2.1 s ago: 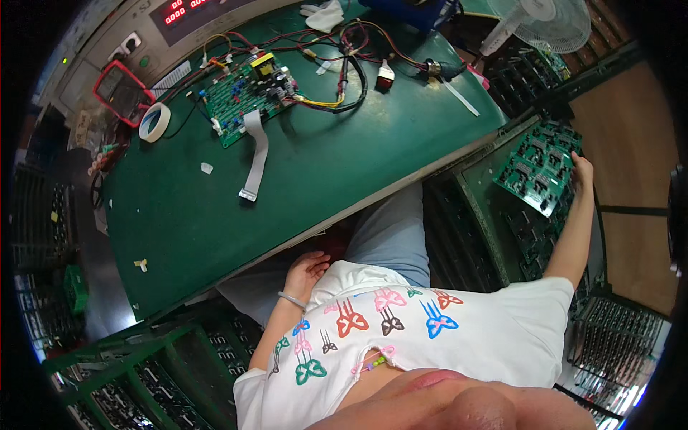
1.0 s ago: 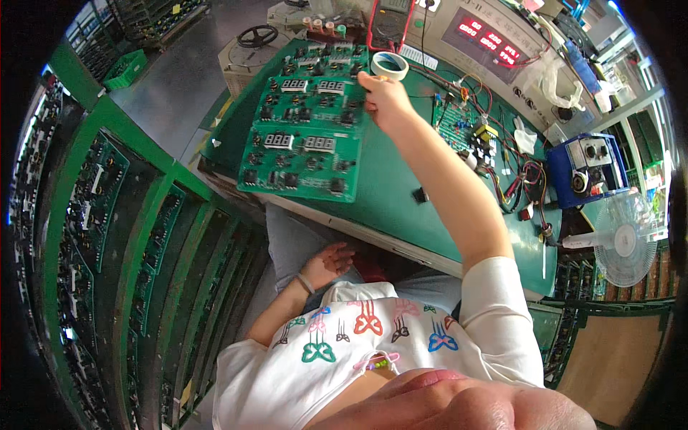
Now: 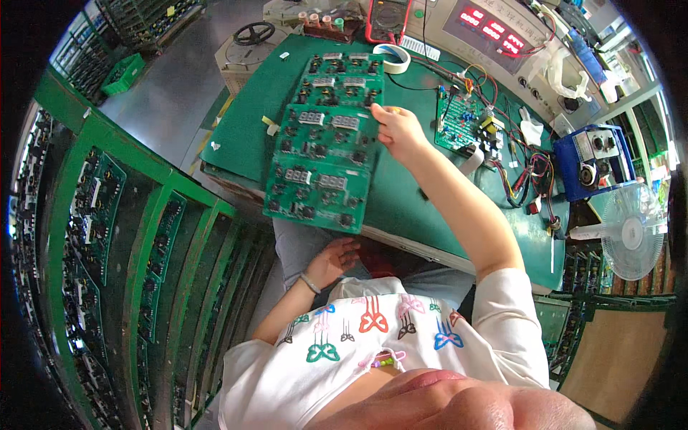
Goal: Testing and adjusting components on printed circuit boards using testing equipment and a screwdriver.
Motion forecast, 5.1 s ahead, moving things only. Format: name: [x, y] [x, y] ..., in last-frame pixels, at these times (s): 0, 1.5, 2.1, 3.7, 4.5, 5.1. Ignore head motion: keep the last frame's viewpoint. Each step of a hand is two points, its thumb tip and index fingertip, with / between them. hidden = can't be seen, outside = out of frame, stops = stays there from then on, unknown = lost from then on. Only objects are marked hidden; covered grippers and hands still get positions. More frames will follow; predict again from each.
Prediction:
green circuit board panel with digit displays: [323, 167] [339, 204] stops
green circuit board panel with digit displays: [342, 80] [322, 116] stops
left hand: [337, 247]/[348, 239] [304, 250]/[310, 225] stops
right hand: [370, 104]/[380, 113] [343, 110]/[344, 100] [338, 106]/[346, 98] [338, 104]/[343, 96] stops

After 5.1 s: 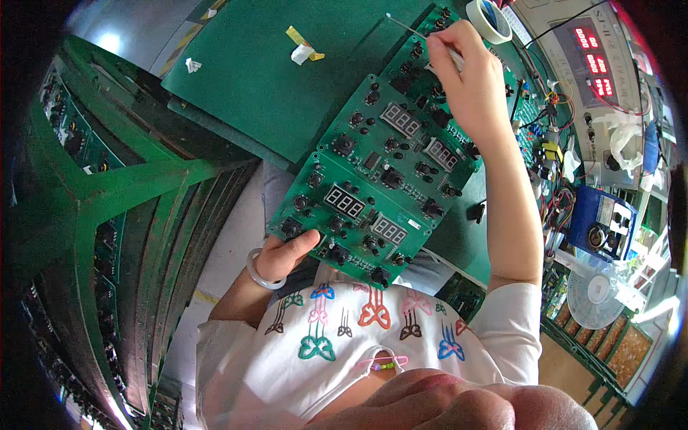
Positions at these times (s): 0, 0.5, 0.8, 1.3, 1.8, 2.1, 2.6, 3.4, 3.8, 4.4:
orange-handled screwdriver: [432, 42] [426, 40] [425, 39] [431, 42] [432, 38] [433, 41] [428, 42] [435, 38] [435, 41] [446, 33]
right hand: [431, 45]/[440, 42] [419, 44]/[431, 41] [421, 39]/[434, 37] [426, 46]/[436, 40] [426, 42]/[438, 36] [432, 42]/[443, 37] [424, 46]/[434, 38] [429, 40]/[438, 37] [432, 41]/[440, 39] [450, 36]/[460, 41]

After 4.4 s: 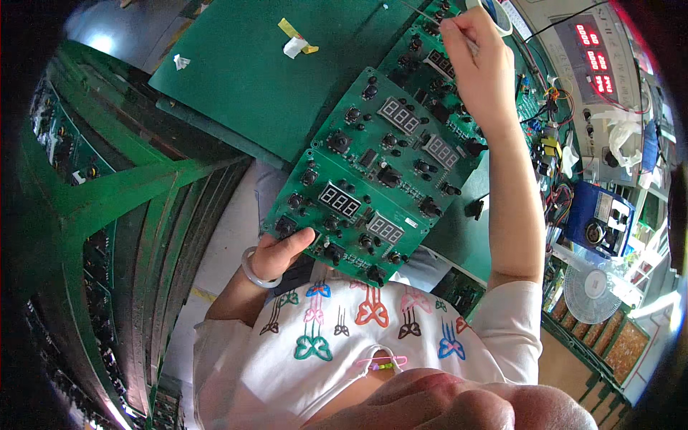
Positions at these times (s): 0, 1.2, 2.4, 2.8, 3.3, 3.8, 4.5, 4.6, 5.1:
green circuit board panel with digit displays: [368, 176] [368, 177] [369, 179] [370, 180] [373, 183] [403, 172] outside outside outside
orange-handled screwdriver: [445, 26] [438, 24] [440, 22] [440, 23] [507, 79] [526, 197] [484, 214] stops
left hand: [306, 234]/[319, 193] [308, 236]/[318, 195] [308, 237]/[319, 199] [307, 238]/[318, 199] [311, 242]/[318, 198] [247, 186]/[276, 131] outside outside outside
right hand: [449, 28]/[459, 34] [438, 26]/[450, 31] [440, 27]/[455, 31] [439, 28]/[456, 32] [485, 66]/[492, 67] [528, 203]/[527, 208] [487, 219]/[484, 220] stops

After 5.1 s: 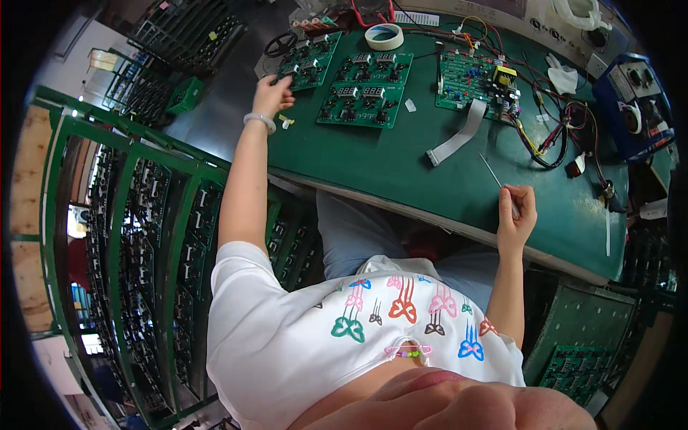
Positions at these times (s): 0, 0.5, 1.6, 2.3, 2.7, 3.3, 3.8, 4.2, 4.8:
green circuit board panel with digit displays: [365, 88] [367, 86] [299, 129] [282, 124] stops
orange-handled screwdriver: [502, 188] [502, 187] [504, 186] [503, 188] [487, 184] [336, 220] [322, 227] [324, 232] [337, 233]
left hand: [293, 82]/[286, 78] [359, 126]/[366, 100] [283, 174]/[279, 159] [277, 169]/[268, 144] [384, 219]/[375, 214] [521, 340]/[522, 345] [524, 331]/[528, 332] [522, 325]/[526, 328] [517, 326]/[522, 327]
right hand: [504, 189]/[506, 192] [503, 188]/[504, 190] [507, 189]/[508, 191] [507, 191]/[508, 193] [484, 194]/[480, 176] [335, 240]/[336, 239] [323, 254]/[330, 249] [327, 257]/[333, 251] [337, 251]/[345, 246]

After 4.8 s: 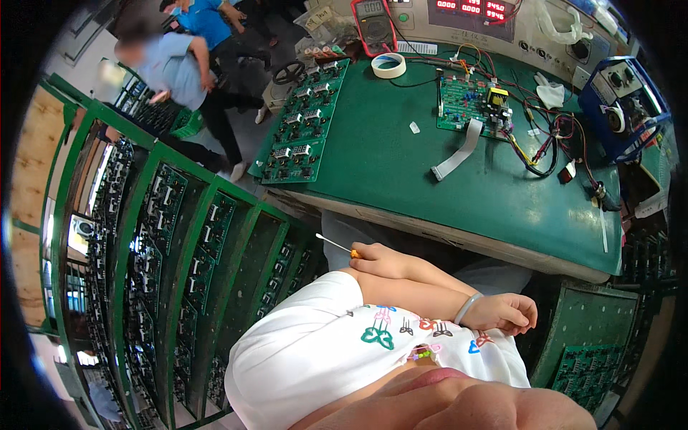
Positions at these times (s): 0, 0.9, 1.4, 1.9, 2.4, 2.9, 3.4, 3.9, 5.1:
green circuit board panel with digit displays: [586, 369] [586, 369] [586, 369] [586, 369] [586, 369] [586, 369] [580, 385] [597, 365] [387, 159]
orange-handled screwdriver: [346, 249] [335, 262] [365, 251] [436, 271] [464, 297] [453, 288] [459, 294] [456, 284] [403, 241]
left hand: [526, 325]/[531, 326] [527, 306]/[532, 306] [531, 338]/[534, 338] [494, 326]/[502, 324] [472, 298]/[483, 297] [462, 287]/[462, 302] [469, 294]/[468, 307] [466, 288]/[467, 301] [417, 272]/[421, 272]
right hand: [348, 266]/[354, 263] [341, 274]/[343, 278] [360, 276]/[375, 267] [432, 281]/[432, 280] [455, 315]/[458, 305] [586, 348]/[588, 346] [578, 396]/[565, 407] [614, 377]/[611, 390] [413, 229]/[417, 221]

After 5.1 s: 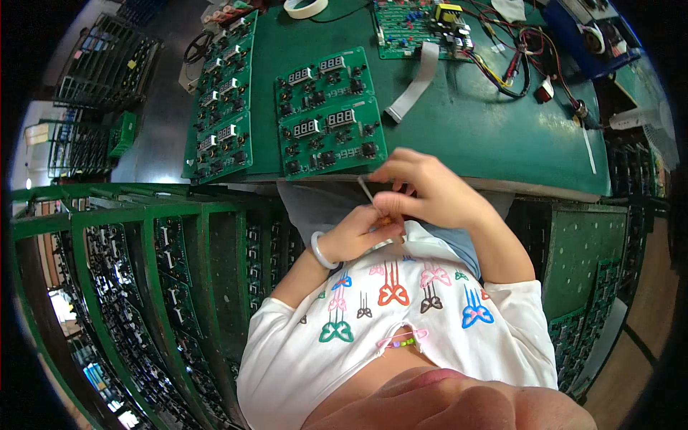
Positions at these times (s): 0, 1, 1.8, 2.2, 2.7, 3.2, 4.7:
green circuit board panel with digit displays: [328, 113] [321, 97] [322, 134] [333, 135] [325, 133] [328, 131] [359, 49]
orange-handled screwdriver: [373, 202] [460, 149] [417, 100] [422, 94] [412, 105] [438, 108] [405, 71]
gray ribbon cable: [418, 84] [418, 84] [418, 84] [418, 84] [418, 84] [418, 84] [425, 53]
left hand: [398, 230]/[402, 227] [333, 133]/[340, 117] [279, 167]/[231, 134] [289, 174]/[255, 142] [308, 160]/[250, 144] [255, 184]/[229, 146] [378, 87]/[351, 79]
right hand: [382, 189]/[383, 176] [462, 154]/[450, 171] [374, 115]/[384, 52] [388, 102]/[389, 61] [354, 130]/[393, 68] [394, 107]/[421, 67] [371, 72]/[377, 68]

